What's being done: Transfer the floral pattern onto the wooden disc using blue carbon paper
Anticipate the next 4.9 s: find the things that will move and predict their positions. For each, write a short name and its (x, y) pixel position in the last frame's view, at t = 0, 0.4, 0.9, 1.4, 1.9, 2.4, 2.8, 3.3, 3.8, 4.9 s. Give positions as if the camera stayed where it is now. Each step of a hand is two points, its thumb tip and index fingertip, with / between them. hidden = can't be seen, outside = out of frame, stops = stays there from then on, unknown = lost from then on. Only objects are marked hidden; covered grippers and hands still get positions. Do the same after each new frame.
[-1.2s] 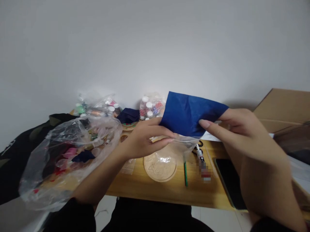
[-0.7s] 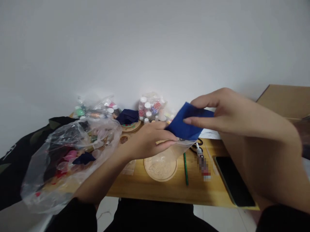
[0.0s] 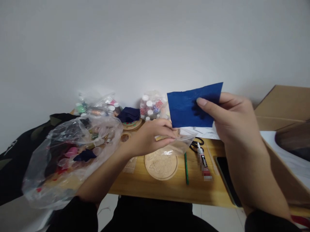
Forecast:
blue carbon paper sheet: (194, 107) (184, 111) (184, 111) (172, 100) (174, 101) (177, 103) (172, 109) (176, 115) (182, 114) (192, 103)
small clear zip bag: (176, 143) (179, 144) (178, 151) (178, 144) (182, 145) (184, 147) (193, 155) (191, 153) (181, 161) (180, 152)
left hand: (174, 139)/(178, 140) (174, 135)/(178, 136) (175, 134)/(178, 135) (170, 127)/(174, 129) (169, 127)/(173, 129) (172, 129)/(176, 130) (174, 135)/(177, 137) (179, 142)/(182, 143) (181, 147)/(185, 147) (179, 140)/(183, 140)
right hand: (199, 101)/(197, 100) (189, 104)/(187, 102) (188, 103)/(184, 103) (194, 133)/(192, 129) (197, 134)/(195, 130) (196, 135)/(195, 132) (199, 133)/(197, 130) (202, 130)/(197, 126) (194, 113)/(195, 113) (202, 112)/(199, 113)

